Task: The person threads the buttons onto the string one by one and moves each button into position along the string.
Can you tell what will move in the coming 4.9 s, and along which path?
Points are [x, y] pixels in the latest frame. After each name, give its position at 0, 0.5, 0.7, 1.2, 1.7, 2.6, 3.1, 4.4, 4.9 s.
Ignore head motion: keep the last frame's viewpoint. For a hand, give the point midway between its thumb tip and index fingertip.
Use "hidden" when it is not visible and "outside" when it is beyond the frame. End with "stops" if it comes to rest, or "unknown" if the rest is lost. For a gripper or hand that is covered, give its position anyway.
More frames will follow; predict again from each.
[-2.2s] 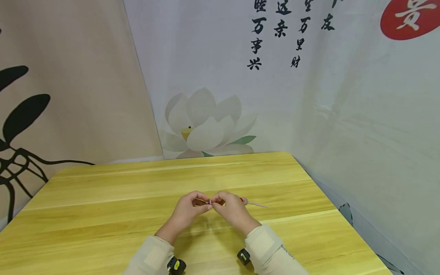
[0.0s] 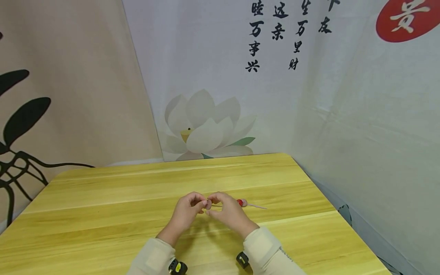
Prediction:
light purple button: [209, 204] [209, 204] [210, 204] [213, 203] [219, 200] [228, 199] [229, 200] [228, 204] [227, 205]
right hand: [202, 204] [203, 205] [203, 206] [206, 203] [212, 200] [222, 200] [222, 202] [222, 208] [221, 206]

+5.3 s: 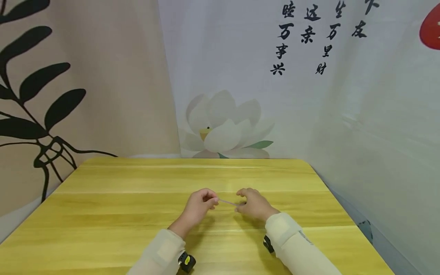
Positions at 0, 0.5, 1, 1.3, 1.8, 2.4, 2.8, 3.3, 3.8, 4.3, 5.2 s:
pale pink string: [232, 203] [230, 203] [234, 203] [232, 204] [231, 205] [264, 208] stops
left hand: [214, 199] [213, 199] [214, 199] [214, 198] [214, 198] [215, 199] [211, 192] [205, 188] [202, 192] [203, 197] [204, 202]
right hand: [231, 203] [226, 200] [220, 201] [216, 203] [215, 203] [216, 203] [217, 203] [220, 202] stops

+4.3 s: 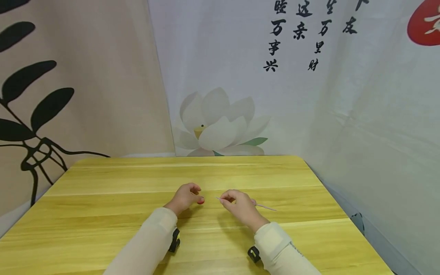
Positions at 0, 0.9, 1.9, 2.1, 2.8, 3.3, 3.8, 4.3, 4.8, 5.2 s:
red button: [201, 201] [201, 200] [202, 199] [202, 199] [205, 193] [206, 191] [210, 193] [216, 196] [219, 198] [219, 198]
left hand: [198, 195] [199, 201] [199, 201] [198, 201] [202, 194] [204, 193] [208, 195] [214, 197] [216, 199] [217, 200]

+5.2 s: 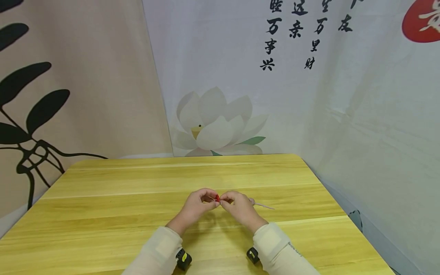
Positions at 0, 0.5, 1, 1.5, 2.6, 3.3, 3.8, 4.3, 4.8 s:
pale pink string: [258, 204] [258, 204] [258, 204] [258, 204] [258, 204] [258, 204] [258, 204] [234, 202] [220, 197]
red button: [217, 198] [218, 199] [220, 201] [219, 201] [218, 200] [220, 200] [221, 200] [225, 200] [228, 198]

